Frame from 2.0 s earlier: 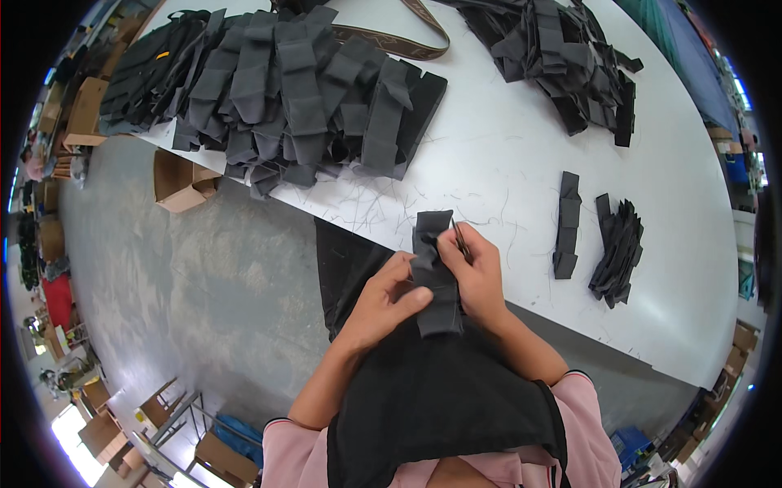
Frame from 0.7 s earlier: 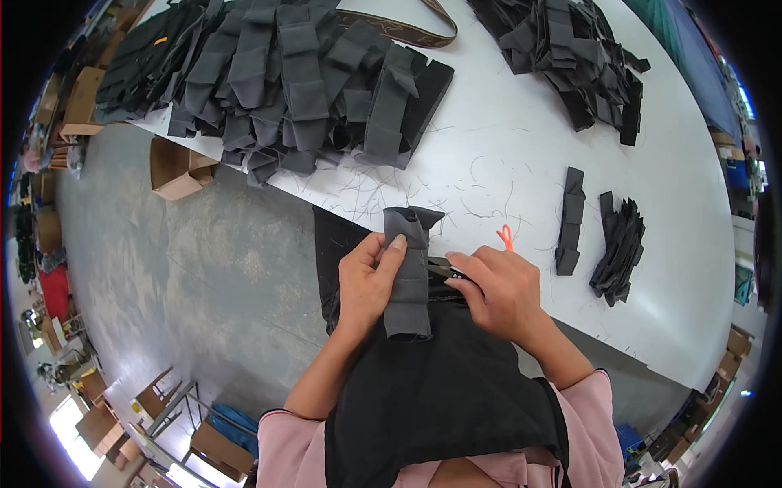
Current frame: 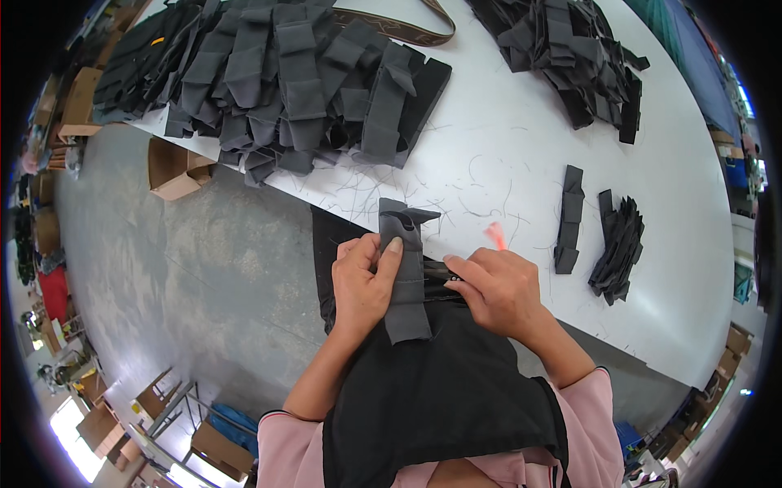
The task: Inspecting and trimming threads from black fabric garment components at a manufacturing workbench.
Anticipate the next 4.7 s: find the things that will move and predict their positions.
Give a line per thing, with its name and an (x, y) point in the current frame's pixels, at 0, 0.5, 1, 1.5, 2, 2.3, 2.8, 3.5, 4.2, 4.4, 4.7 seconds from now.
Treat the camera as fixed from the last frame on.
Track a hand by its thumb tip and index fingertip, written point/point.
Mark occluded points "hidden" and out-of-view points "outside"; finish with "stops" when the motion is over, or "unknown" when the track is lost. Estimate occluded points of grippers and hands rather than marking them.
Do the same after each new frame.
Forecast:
black fabric strip with folded tabs: (404, 268) (401, 266) (401, 268) (405, 269) (401, 264) (405, 266) (406, 274) (409, 279) (410, 274) (410, 261) (415, 256)
thread snips with orange cord: (447, 274) (493, 303) (447, 280) (438, 280) (449, 284) (445, 288) (433, 289) (436, 294) (434, 294) (462, 312) (462, 303)
left hand: (396, 241)/(391, 247) (395, 240)/(388, 245) (390, 238)/(387, 247) (392, 238)/(391, 246) (389, 237)/(387, 240) (399, 243)/(399, 240) (404, 250)/(405, 249) (408, 255)/(410, 258) (406, 248)/(407, 248) (402, 249)/(401, 245) (408, 238)/(407, 233)
right hand: (455, 279)/(454, 262) (467, 305)/(473, 276) (445, 289)/(446, 268) (446, 289)/(444, 271) (447, 291)/(450, 273) (441, 295)/(447, 278) (440, 295)/(446, 284) (434, 302)/(442, 286) (424, 300)/(425, 271) (439, 312)/(433, 299) (453, 295)/(445, 279)

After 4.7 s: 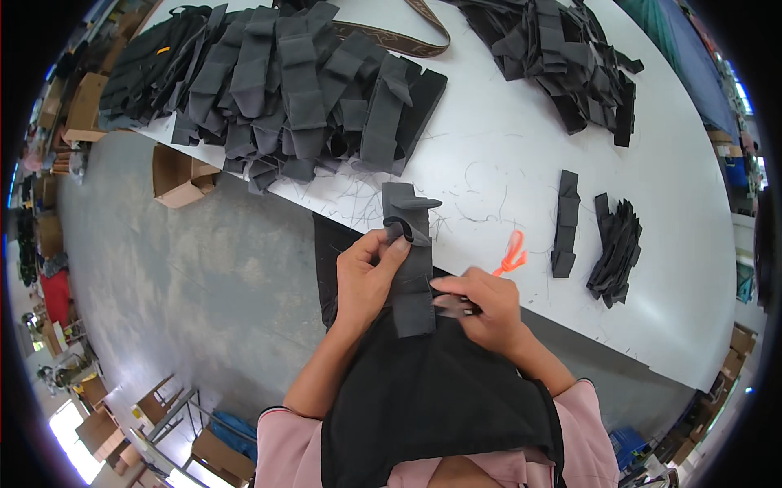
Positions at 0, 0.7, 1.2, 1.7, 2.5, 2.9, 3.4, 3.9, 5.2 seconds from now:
black fabric strip with folded tabs: (412, 260) (416, 230) (425, 222) (402, 161) (294, 75) stops
black fabric strip with folded tabs: (566, 224) (566, 224) (566, 224) (566, 224) (537, 199) (442, 191) (439, 194) (439, 221) (422, 269)
thread snips with orange cord: (458, 305) (456, 276) (468, 263) (540, 241) (543, 225) (496, 218) (480, 206) (464, 212) (449, 261)
left hand: (405, 242)/(405, 237) (407, 212)/(401, 210) (420, 209)/(413, 204) (385, 188)/(393, 162) (399, 157)/(406, 127) (449, 212)/(428, 166) (463, 248)/(436, 176) (431, 222)/(431, 203) (407, 216)/(421, 244)
right hand: (449, 297)/(441, 281) (443, 288)/(453, 289) (456, 260)/(471, 246) (525, 234)/(515, 231) (523, 217)/(543, 204) (472, 219)/(465, 214) (447, 226)/(462, 220) (462, 222)/(462, 199) (452, 265)/(452, 242)

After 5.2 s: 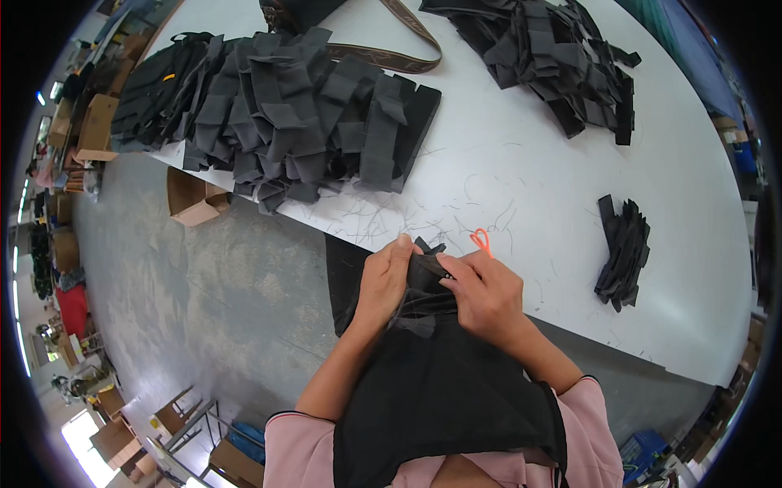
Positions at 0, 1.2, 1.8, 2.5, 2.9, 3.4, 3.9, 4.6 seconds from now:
black fabric strip with folded tabs: (422, 283) (408, 296) (405, 292) (438, 241) (424, 220) (453, 232) (419, 241) (431, 244)
thread snips with orange cord: (445, 274) (436, 294) (433, 291) (442, 277) (440, 262) (482, 253) (468, 261) (467, 267)
left hand: (404, 233)/(420, 259) (411, 244)/(424, 271) (412, 242)/(427, 272) (417, 220)/(420, 222) (400, 238)/(409, 212) (436, 262)/(439, 221) (429, 275)/(430, 242) (430, 286)/(438, 254)
right hand: (449, 279)/(446, 257) (451, 299)/(449, 291) (453, 297)/(451, 289) (446, 284)/(447, 266) (449, 264)/(452, 263) (466, 246)/(474, 247) (462, 271)/(464, 252) (476, 279)/(473, 260)

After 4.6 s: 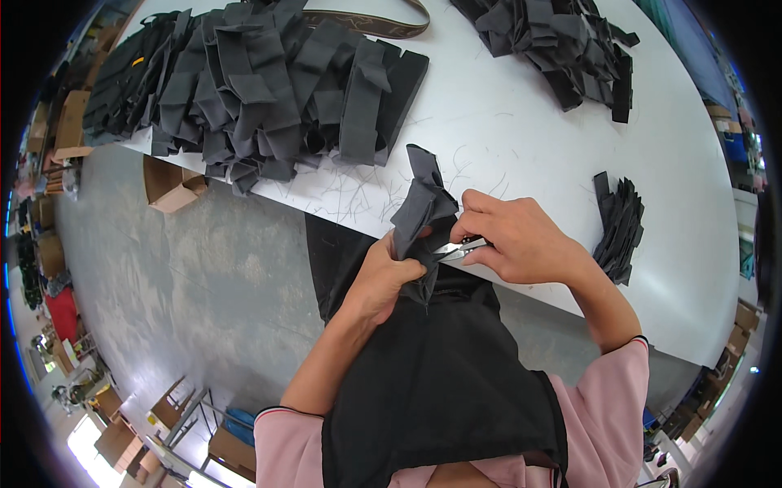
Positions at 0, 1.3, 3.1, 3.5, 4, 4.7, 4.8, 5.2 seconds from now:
black fabric strip with folded tabs: (423, 222) (400, 208) (368, 201) (375, 195) (382, 201) (375, 205) (380, 208) (385, 217)
thread snips with orange cord: (462, 246) (452, 236) (410, 275) (429, 248) (413, 254) (449, 259) (447, 257) (455, 257)
left hand: (421, 268)/(428, 232) (394, 209)/(414, 203) (332, 192)/(378, 170) (347, 202)/(389, 185) (359, 208)/(394, 189) (350, 212)/(377, 200) (354, 215)/(381, 204) (360, 218)/(386, 216)
right hand: (472, 259)/(468, 239) (430, 242)/(436, 230) (420, 282)/(423, 270) (427, 253)/(436, 236) (421, 258)/(424, 246) (441, 260)/(452, 246) (440, 260)/(450, 247) (448, 260)/(457, 249)

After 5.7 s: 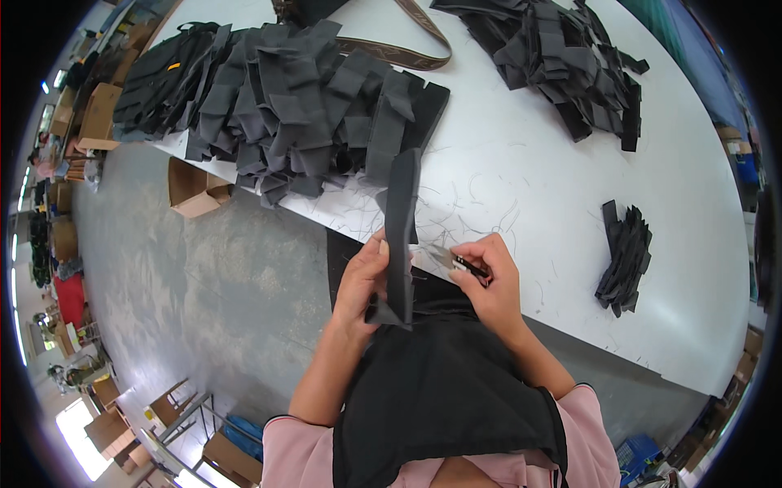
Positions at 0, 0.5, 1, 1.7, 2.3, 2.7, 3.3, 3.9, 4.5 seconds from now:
black fabric strip with folded tabs: (398, 242) (401, 241) (401, 239) (402, 239) (396, 250) (396, 252) (401, 260) (406, 267) (413, 266)
thread snips with orange cord: (458, 261) (412, 287) (411, 287) (409, 285) (429, 288) (457, 245) (452, 247) (455, 257) (455, 258)
left hand: (387, 244)/(400, 223) (403, 244)/(427, 232) (407, 245)/(432, 230) (405, 248)/(432, 227) (372, 240)/(405, 237) (381, 241)/(406, 236) (389, 247)/(412, 246) (388, 248)/(417, 258) (404, 253)/(421, 251)
right hand: (454, 274)/(460, 255) (412, 292)/(418, 276) (411, 294)/(417, 276) (412, 290)/(411, 277) (417, 302)/(417, 278) (454, 252)/(459, 229) (457, 253)/(457, 234) (445, 263)/(451, 240) (452, 263)/(453, 244)

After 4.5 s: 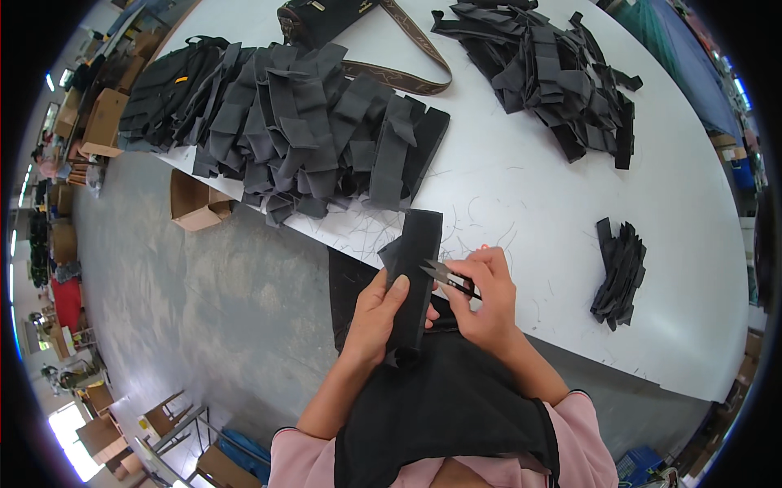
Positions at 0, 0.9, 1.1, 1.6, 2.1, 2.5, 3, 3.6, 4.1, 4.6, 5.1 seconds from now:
black fabric strip with folded tabs: (413, 285) (425, 297) (419, 293) (414, 312) (415, 324) (415, 324) (417, 274) (440, 264) (415, 281) (418, 285) (421, 287)
thread snips with orange cord: (452, 278) (470, 242) (461, 244) (476, 253) (479, 268) (480, 267) (490, 262) (478, 235) (475, 258) (453, 278) (450, 278)
left hand: (404, 273)/(420, 271) (412, 277)/(431, 263) (413, 256)/(434, 246) (423, 269)/(444, 252) (431, 283)/(450, 270) (434, 284)/(451, 271) (433, 286)/(437, 252) (455, 292)/(440, 233) (422, 273)/(429, 265) (425, 275)/(429, 263) (422, 285)/(430, 263)
right hand: (449, 283)/(451, 265) (443, 262)/(442, 248) (441, 266)/(440, 255) (483, 262)/(473, 239) (490, 274)/(476, 257) (490, 275)/(476, 258) (486, 274)/(482, 256) (454, 249)/(458, 251) (468, 262)/(474, 243) (452, 284)/(456, 265) (452, 284)/(452, 267)

